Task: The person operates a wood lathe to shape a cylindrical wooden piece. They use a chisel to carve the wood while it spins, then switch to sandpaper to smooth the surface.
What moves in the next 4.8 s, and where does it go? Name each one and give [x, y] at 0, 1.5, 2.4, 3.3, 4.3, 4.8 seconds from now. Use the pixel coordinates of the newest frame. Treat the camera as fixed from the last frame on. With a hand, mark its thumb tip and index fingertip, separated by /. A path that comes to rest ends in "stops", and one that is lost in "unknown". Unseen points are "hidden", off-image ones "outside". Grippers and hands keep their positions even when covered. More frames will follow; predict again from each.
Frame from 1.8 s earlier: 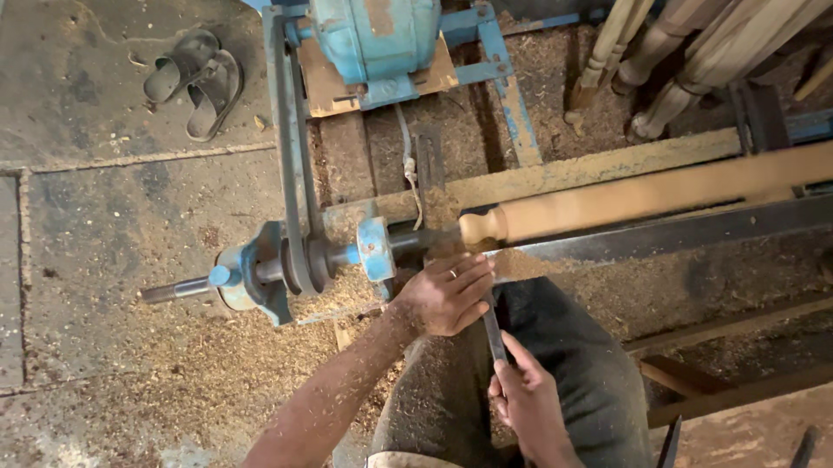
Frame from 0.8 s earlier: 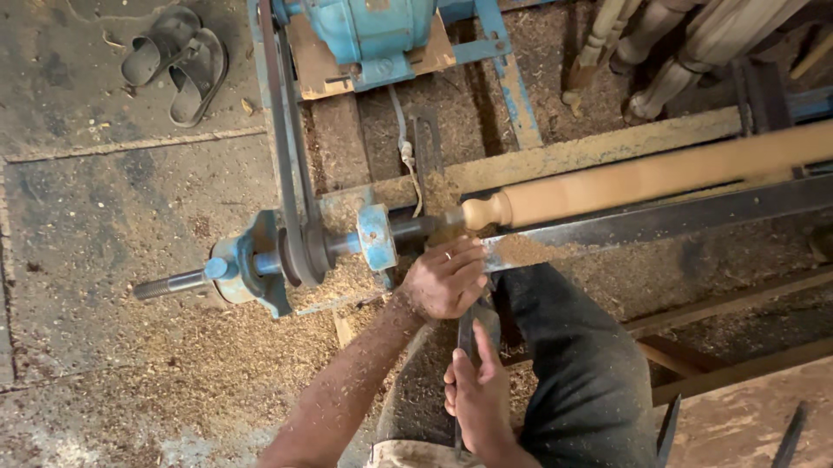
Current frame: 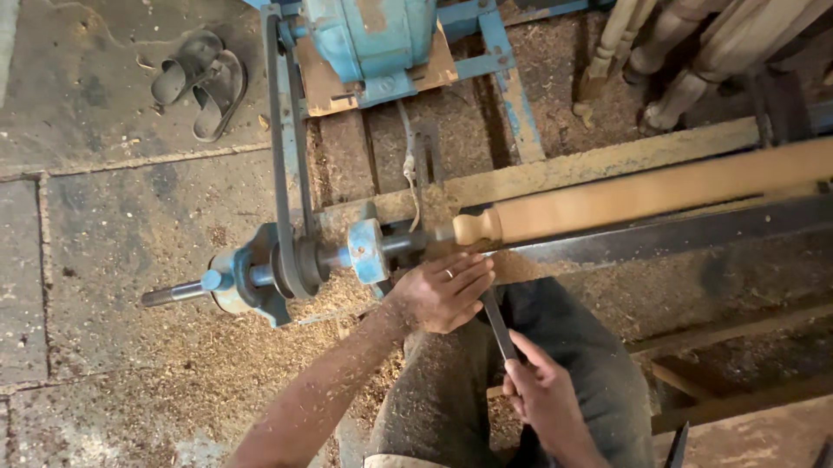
flat steel chisel: [502, 335] [482, 335] [482, 329] [490, 339] [717, 467] [717, 467]
long pointed steel chisel: [677, 447] [677, 447] [677, 447] [677, 447] outside [539, 352]
left hand: [480, 303]/[487, 272] [475, 299]/[503, 270] [474, 296]/[500, 269] [477, 294]/[503, 277] [521, 389]/[536, 359] [557, 397]/[548, 397]
right hand: [508, 367]/[504, 336] [474, 355]/[484, 326] [474, 355]/[485, 325] [491, 373]/[497, 343] outside [521, 420]/[525, 388]

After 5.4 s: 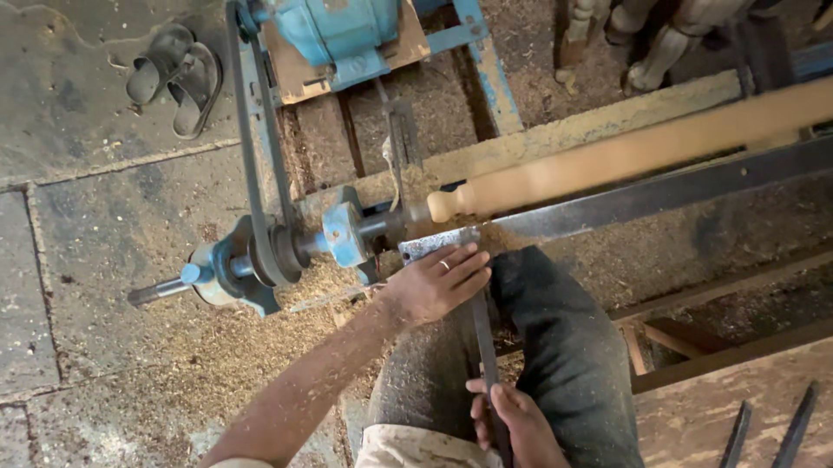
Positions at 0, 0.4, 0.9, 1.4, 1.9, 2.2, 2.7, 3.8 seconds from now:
long pointed steel chisel: [485, 344] [483, 337] [481, 334] [480, 330] [481, 329] [483, 328] [501, 327] [513, 318]
left hand: [458, 296]/[485, 268] [463, 282]/[480, 260] [462, 279]/[478, 255] [464, 276]/[478, 253] [462, 278]/[479, 253] [461, 278]/[480, 253] [459, 278]/[479, 251] [469, 274]/[480, 256]
right hand: [495, 389]/[479, 384] [488, 380]/[496, 352] [486, 374]/[494, 349] [483, 373]/[492, 349] [482, 373]/[489, 344] [487, 371]/[492, 340] [511, 364]/[512, 332] [538, 362]/[534, 326]

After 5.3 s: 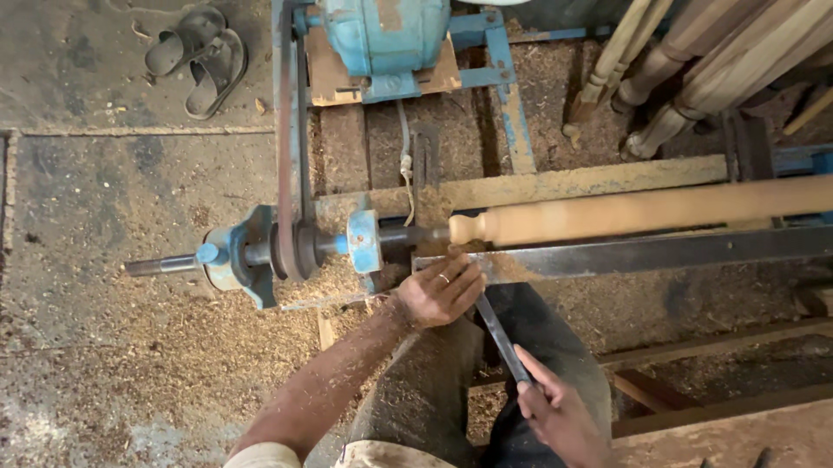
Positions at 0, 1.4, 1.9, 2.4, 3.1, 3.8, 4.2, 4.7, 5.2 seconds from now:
long pointed steel chisel: [504, 343] hidden [583, 424] stops
red sandpaper strip: hidden outside outside outside [494, 398] [456, 249] [470, 228] stops
left hand: [469, 287]/[477, 276] [353, 341]/[352, 328] [348, 348]/[341, 327] unknown
right hand: [520, 389]/[520, 352] outside outside outside [511, 446]/[508, 406] [445, 284]/[455, 249] [444, 266]/[462, 236] [445, 260]/[462, 236] [442, 256]/[457, 235]

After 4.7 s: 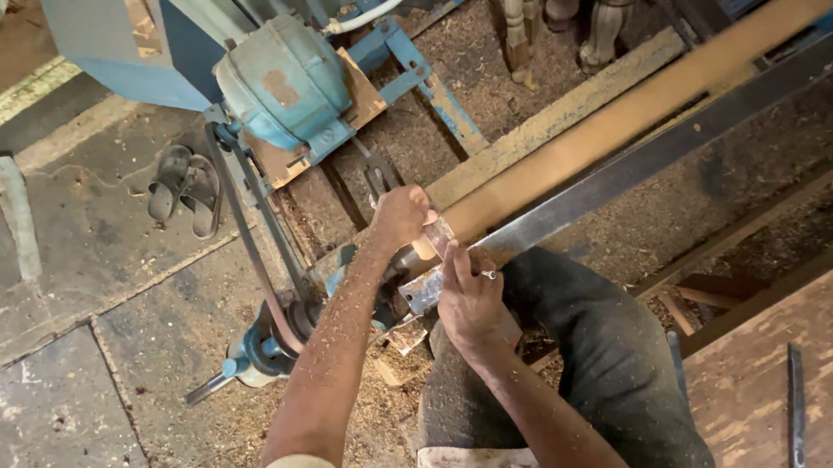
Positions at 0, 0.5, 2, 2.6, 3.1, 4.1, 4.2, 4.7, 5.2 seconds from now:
red sandpaper strip: [445, 244] [439, 247] [432, 267] [419, 261] [419, 268] [436, 321] stops
left hand: [428, 205]/[424, 209] [418, 215]/[410, 217] [430, 234]/[429, 227] [416, 230]/[423, 224] [420, 235]/[424, 223] [420, 243]/[423, 222] [421, 242]/[423, 219] [426, 238]/[423, 214] [434, 228]/[430, 210]
right hand: [455, 273]/[458, 245] [450, 271]/[453, 247] [441, 273]/[441, 244] [439, 278]/[435, 252] [441, 283]/[435, 254] [431, 260]/[447, 265] [430, 259]/[446, 263] [428, 259]/[442, 264] [437, 253]/[449, 261]

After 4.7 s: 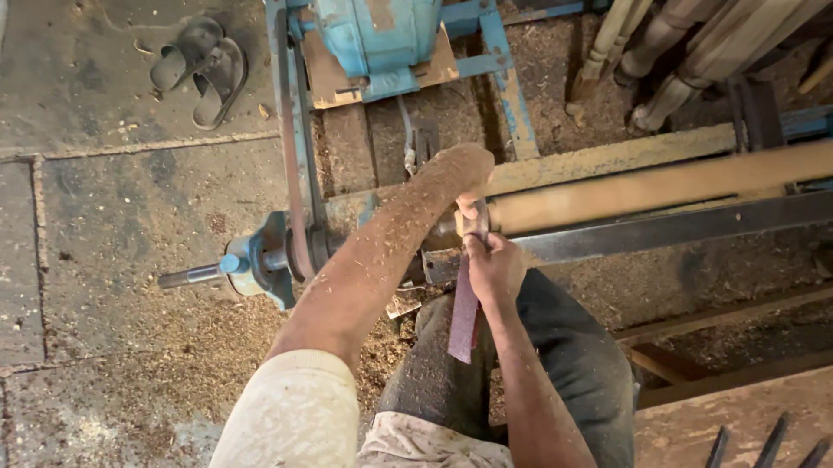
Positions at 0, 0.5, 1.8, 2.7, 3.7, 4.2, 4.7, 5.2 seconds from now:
red sandpaper strip: [465, 292] [466, 289] [477, 302] [478, 293] [515, 225] [489, 213] [478, 213] [511, 298]
left hand: [469, 215]/[474, 192] [482, 208]/[485, 190] [475, 204]/[475, 197] [486, 204]/[492, 186] [507, 204]/[512, 183] [495, 189]/[482, 168] [477, 193]/[463, 179] [463, 211]/[463, 207]
right hand: [469, 235]/[477, 245] [479, 233]/[484, 245] [480, 226]/[479, 240] [490, 224]/[490, 233] [512, 230]/[518, 226] [492, 242]/[505, 220] [480, 239]/[495, 221] [477, 243]/[490, 216]

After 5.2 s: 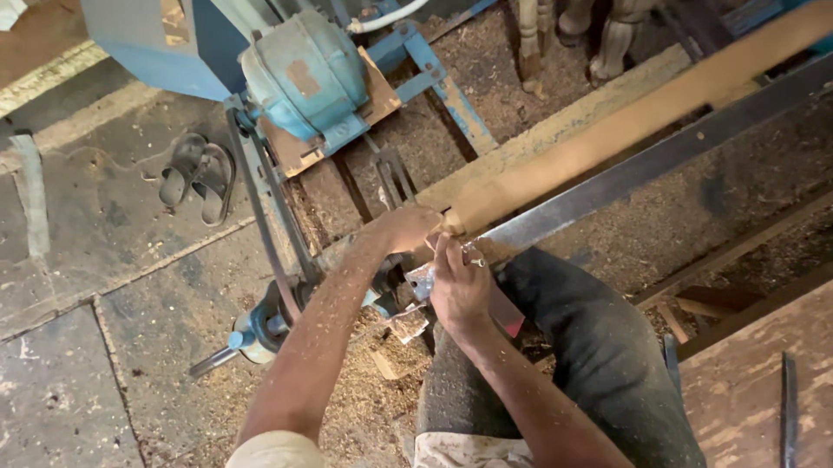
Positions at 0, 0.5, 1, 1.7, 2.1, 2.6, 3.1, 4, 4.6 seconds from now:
red sandpaper strip: [498, 303] [501, 298] [419, 265] [446, 239] [442, 239] [424, 253] [448, 236] [461, 300] [458, 295]
left hand: [432, 232]/[433, 228] [424, 222]/[429, 218] [415, 216]/[414, 221] [440, 226]/[435, 226] [438, 230]/[436, 228] [422, 226]/[426, 226] [444, 222]/[437, 225] [432, 228]/[429, 213] [439, 222]/[432, 204]
right hand: [444, 261]/[445, 233] [440, 263]/[438, 239] [452, 284]/[444, 266] [439, 275]/[446, 235] [445, 270]/[445, 233] [439, 269]/[438, 246] [452, 266]/[451, 236] [442, 250]/[457, 261] [443, 243]/[457, 255]

